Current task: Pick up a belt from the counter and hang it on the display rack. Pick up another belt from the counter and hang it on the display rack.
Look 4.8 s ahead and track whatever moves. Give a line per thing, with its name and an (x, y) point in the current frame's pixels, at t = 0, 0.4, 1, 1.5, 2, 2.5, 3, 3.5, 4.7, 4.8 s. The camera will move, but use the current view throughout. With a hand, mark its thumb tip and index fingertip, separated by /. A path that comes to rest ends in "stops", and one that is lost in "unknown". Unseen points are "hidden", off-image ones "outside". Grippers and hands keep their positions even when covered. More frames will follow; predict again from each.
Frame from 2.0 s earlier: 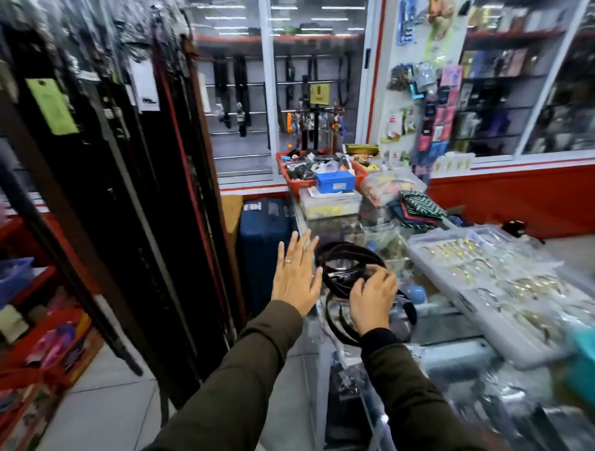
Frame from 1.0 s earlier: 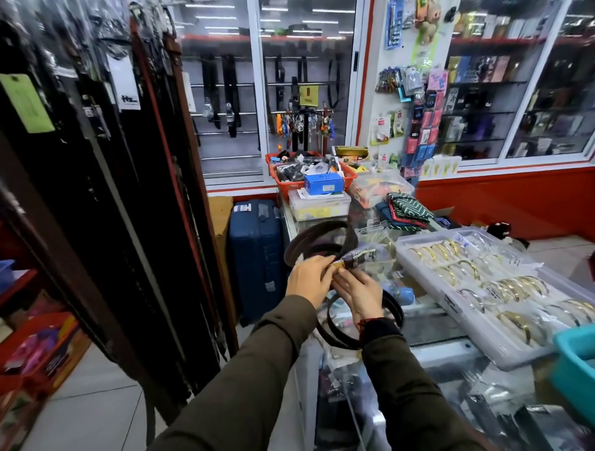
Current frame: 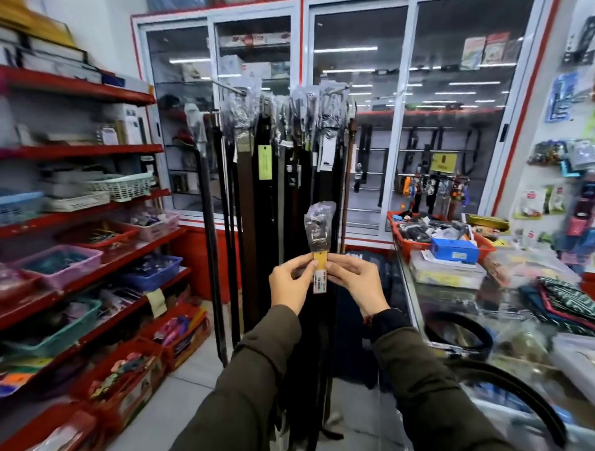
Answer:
dark brown belt with wrapped buckle: (318, 312) (259, 262) (221, 214) (227, 216) (230, 228) (238, 252) stops
dark belt with yellow and white tag: (502, 400) (502, 400) (502, 400) (502, 400) (502, 400) (502, 400) (495, 395) (505, 405) (366, 342) (348, 335)
left hand: (314, 264)/(313, 256) (253, 193)/(252, 186) (198, 117)/(203, 116) (209, 126)/(215, 127) (220, 155)/(213, 135) (311, 269)/(311, 243) (464, 394)/(466, 368) outside (364, 283)/(361, 273) (348, 271)/(344, 261)
right hand: (327, 266)/(325, 257) (264, 195)/(264, 188) (212, 115)/(213, 113) (221, 126)/(222, 125) (258, 153)/(256, 143) (343, 262)/(351, 247) (508, 418)/(542, 412) outside (376, 282)/(373, 283) (359, 269)/(355, 266)

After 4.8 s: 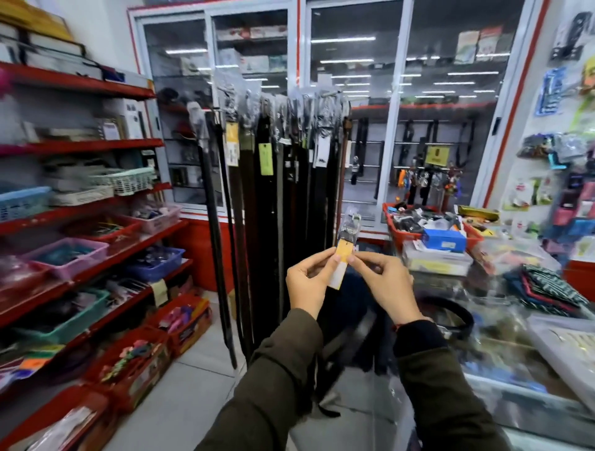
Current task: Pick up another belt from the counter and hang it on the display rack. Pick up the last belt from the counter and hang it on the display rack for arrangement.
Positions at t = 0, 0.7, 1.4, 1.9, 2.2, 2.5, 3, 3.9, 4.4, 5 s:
dark belt with yellow and white tag: (339, 312) (230, 222) (227, 224) (244, 189) stops
black belt with silver buckle: (446, 318) (446, 318) (446, 318) (446, 318) (446, 318) (446, 318) (439, 314) (372, 295) (340, 283) (341, 209)
left hand: (340, 257)/(336, 249) (222, 137)/(217, 130) (219, 151)/(218, 139) (297, 238)/(306, 217) (358, 286)/(366, 268) (413, 316)/(420, 299) (420, 326)/(428, 317) (366, 263)/(363, 257) (344, 212)/(343, 205) (342, 121)/(337, 117)
right hand: (349, 256)/(346, 253) (237, 139)/(236, 127) (237, 148)/(240, 136) (317, 233)/(328, 216) (390, 293)/(414, 286) (444, 330)/(455, 314) (444, 333)/(440, 329) (376, 267)/(377, 265) (355, 217)/(354, 212) (353, 125)/(350, 125)

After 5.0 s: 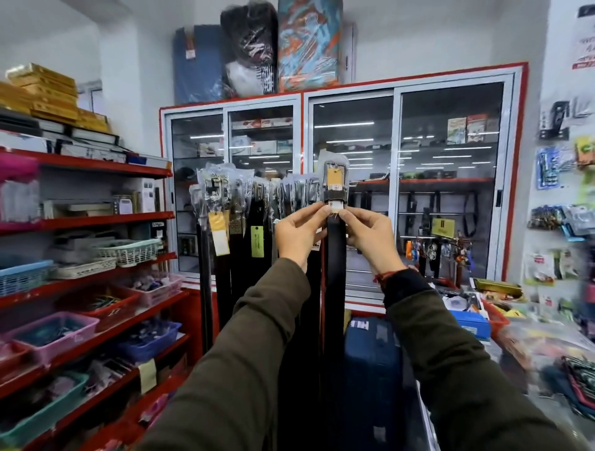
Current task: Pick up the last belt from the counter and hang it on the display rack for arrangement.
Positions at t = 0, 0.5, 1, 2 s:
black belt with silver buckle: (335, 302) (332, 304) (321, 281) (321, 281)
left hand: (329, 210)/(325, 205) (323, 227)/(321, 221) (320, 238)/(320, 197) (218, 227)/(215, 197)
right hand: (342, 213)/(339, 211) (344, 227)/(351, 213) (331, 235)/(336, 198) (227, 231)/(227, 202)

